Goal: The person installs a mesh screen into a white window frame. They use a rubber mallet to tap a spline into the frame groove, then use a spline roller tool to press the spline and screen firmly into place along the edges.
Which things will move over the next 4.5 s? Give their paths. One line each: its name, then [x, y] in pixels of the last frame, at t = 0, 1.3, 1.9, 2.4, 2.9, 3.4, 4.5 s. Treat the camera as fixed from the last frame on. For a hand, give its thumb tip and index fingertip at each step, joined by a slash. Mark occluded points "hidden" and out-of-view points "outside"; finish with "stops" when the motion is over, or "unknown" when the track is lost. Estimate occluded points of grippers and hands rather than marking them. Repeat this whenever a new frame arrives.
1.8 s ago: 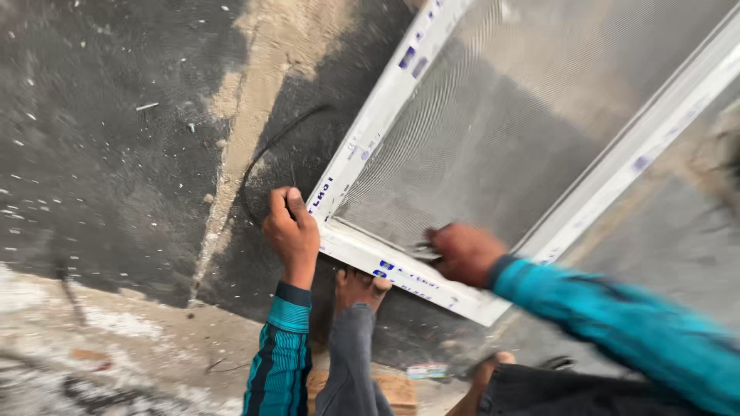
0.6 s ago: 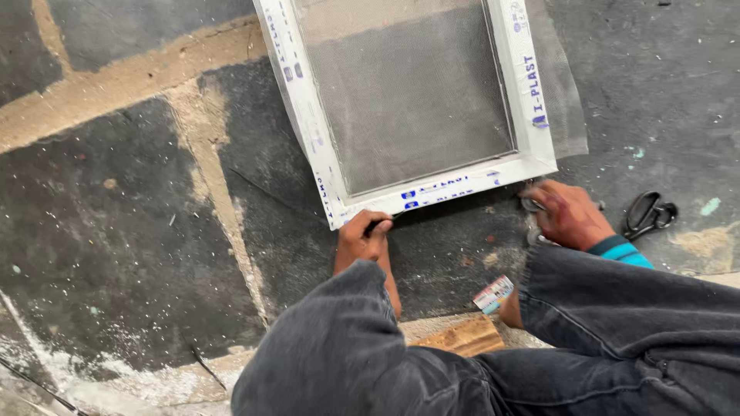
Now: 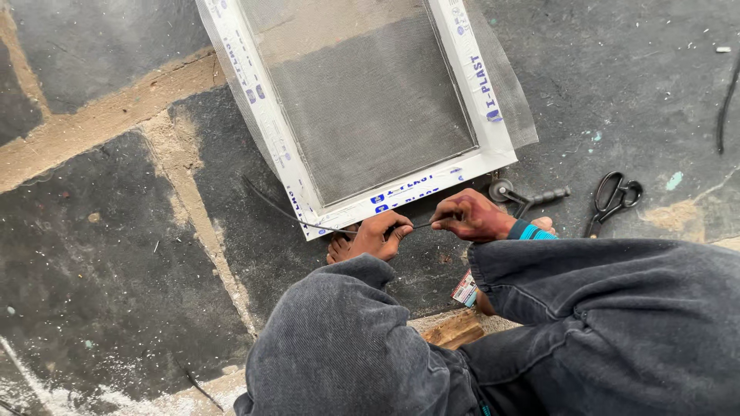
left hand: [410, 229]/[409, 224] [413, 227]/[413, 224] [409, 232]/[399, 232] [431, 236]/[425, 228] [426, 239]/[421, 234] [409, 237]/[397, 236] [427, 218]/[427, 207]
right hand: [432, 228]/[435, 222] [432, 229]/[440, 221] [438, 235]/[452, 227] [427, 222]/[437, 225] [426, 235]/[433, 239] [430, 243]/[433, 239] [424, 227]/[422, 226]

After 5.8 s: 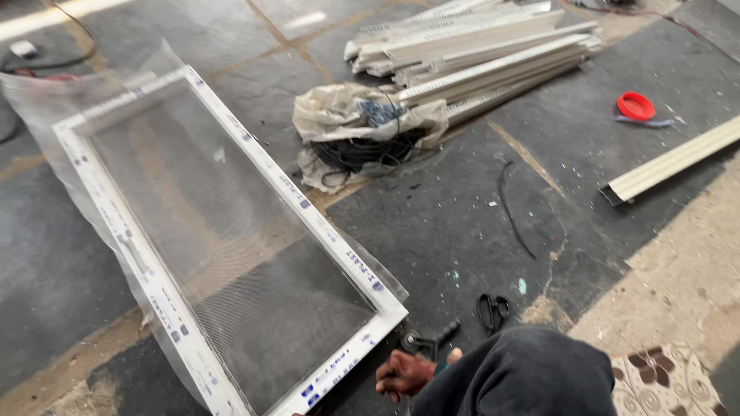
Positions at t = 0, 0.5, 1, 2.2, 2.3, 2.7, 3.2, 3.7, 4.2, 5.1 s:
left hand: [362, 409]/[357, 400] outside/[347, 413] outside/[354, 415] outside outside outside outside outside/[370, 413] outside outside
right hand: [378, 390]/[389, 395] outside/[369, 408] [368, 409]/[369, 404] [365, 389]/[381, 397] [365, 406]/[379, 415] outside outside [378, 415]/[378, 414] outside outside/[379, 414]

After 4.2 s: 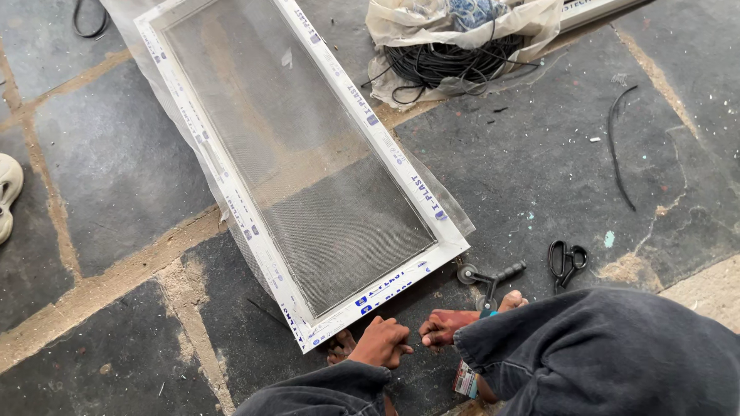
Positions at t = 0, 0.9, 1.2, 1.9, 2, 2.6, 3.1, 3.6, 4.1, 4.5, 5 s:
right hand: [424, 344]/[426, 344] [418, 337]/[423, 332] [418, 342]/[425, 338] [411, 344]/[416, 347] [411, 344]/[417, 346] [419, 342]/[426, 340] [417, 340]/[423, 338] [418, 340]/[422, 337] [419, 339]/[422, 333] [424, 338]/[426, 329] [425, 349]/[432, 338]

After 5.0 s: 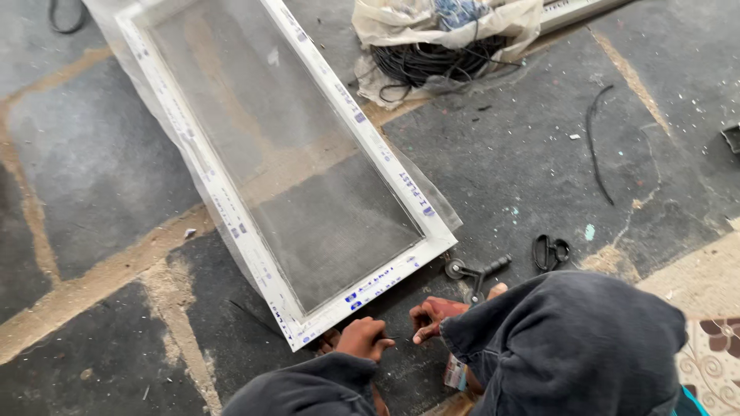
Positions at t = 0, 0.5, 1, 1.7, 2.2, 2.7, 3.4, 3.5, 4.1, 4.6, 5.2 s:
metal spline roller with dark handle: [480, 274] [480, 274] [480, 274] [470, 278] [478, 271] [525, 237] [369, 278] [375, 276] [376, 276] [369, 278] [369, 276]
black rubber spline cord: [283, 337] [284, 333] [279, 343] [282, 362] [288, 369] [290, 368] [301, 380] [309, 380] [342, 368] [339, 350] [336, 325]
left hand: [395, 346]/[379, 340] [407, 337]/[393, 332] [350, 346]/[344, 346] [343, 308]/[350, 299] [346, 314]/[356, 302] [353, 308]/[357, 302] [367, 304]/[366, 305] [369, 304]/[369, 303] [377, 283]/[378, 281] [367, 279]/[369, 281] [367, 277]/[367, 278]
right hand: [414, 344]/[421, 333] [419, 332]/[419, 322] [445, 320]/[443, 310] [475, 289]/[478, 259] [493, 288]/[493, 257] [541, 250]/[536, 246] [397, 294]/[397, 290] [405, 290]/[404, 284] [397, 279]/[395, 270] [389, 279]/[391, 268] [381, 280]/[385, 268]

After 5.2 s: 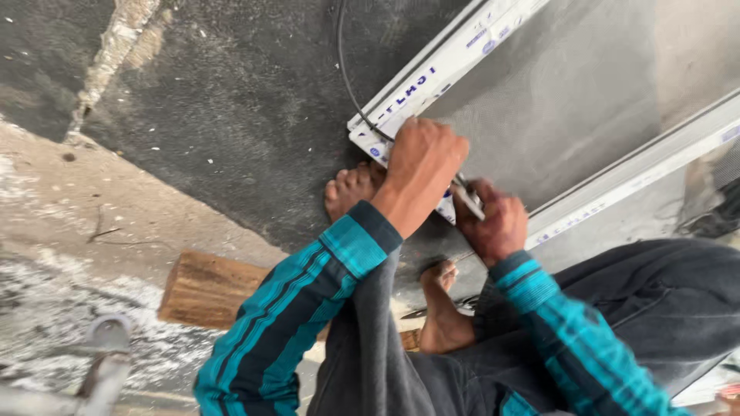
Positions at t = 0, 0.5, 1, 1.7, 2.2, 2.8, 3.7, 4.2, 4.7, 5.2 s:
metal spline roller with dark handle: [465, 194] [467, 179] [461, 190] [459, 164] [462, 175] [455, 182] [458, 186] [443, 176] [459, 184] [446, 179]
black rubber spline cord: [356, 106] [359, 96] [360, 87] [364, 81] [359, 79] [335, 81] [343, 94] [343, 90] [343, 86] [335, 80]
left hand: [443, 154]/[441, 156] [441, 160]/[439, 156] [447, 145]/[444, 148] [451, 143]/[449, 144] [441, 157]/[436, 154] [420, 149]/[425, 140] [431, 150]/[427, 142] [419, 144]/[424, 122] [429, 139]/[426, 143] [422, 140]/[423, 144]
right hand: [448, 186]/[462, 183] [448, 185]/[463, 178] [453, 188]/[464, 180] [444, 172]/[454, 161] [445, 175]/[449, 163] [444, 184]/[451, 176] [446, 185]/[458, 182] [441, 184]/[450, 177] [444, 186]/[455, 175] [438, 187]/[449, 174]

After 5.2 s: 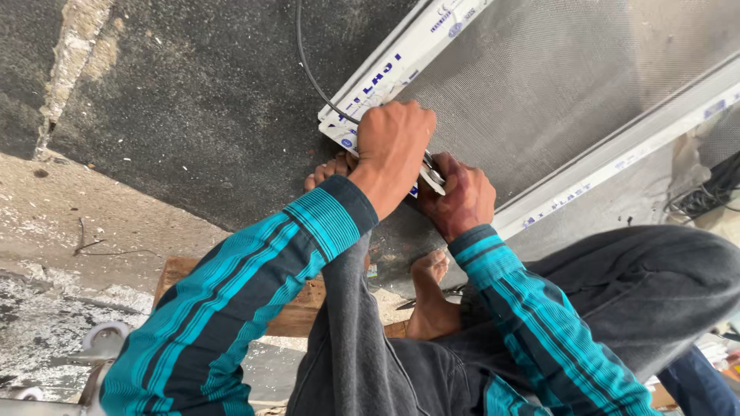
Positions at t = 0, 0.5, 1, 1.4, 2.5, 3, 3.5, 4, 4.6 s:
metal spline roller with dark handle: [429, 170] [425, 157] [422, 146] [415, 145] [412, 154] [391, 148] [387, 129] [395, 135] [400, 136]
black rubber spline cord: [310, 76] [309, 68] [303, 49] [298, 42] [295, 56] [270, 39] [274, 40] [283, 34] hidden
left hand: [403, 131]/[404, 136] [404, 115]/[408, 119] [401, 103]/[403, 108] [395, 100]/[398, 102] [382, 117]/[385, 117] [363, 111]/[367, 109] [374, 99]/[376, 99] [377, 105]/[380, 103] [376, 97]/[379, 92]
right hand: [421, 178]/[431, 165] [417, 167]/[427, 153] [416, 157]/[428, 149] [413, 161]/[423, 148] [412, 171]/[425, 158] [395, 172]/[409, 153] [393, 147]/[404, 136] [396, 144]/[409, 133] [401, 154]/[412, 140]

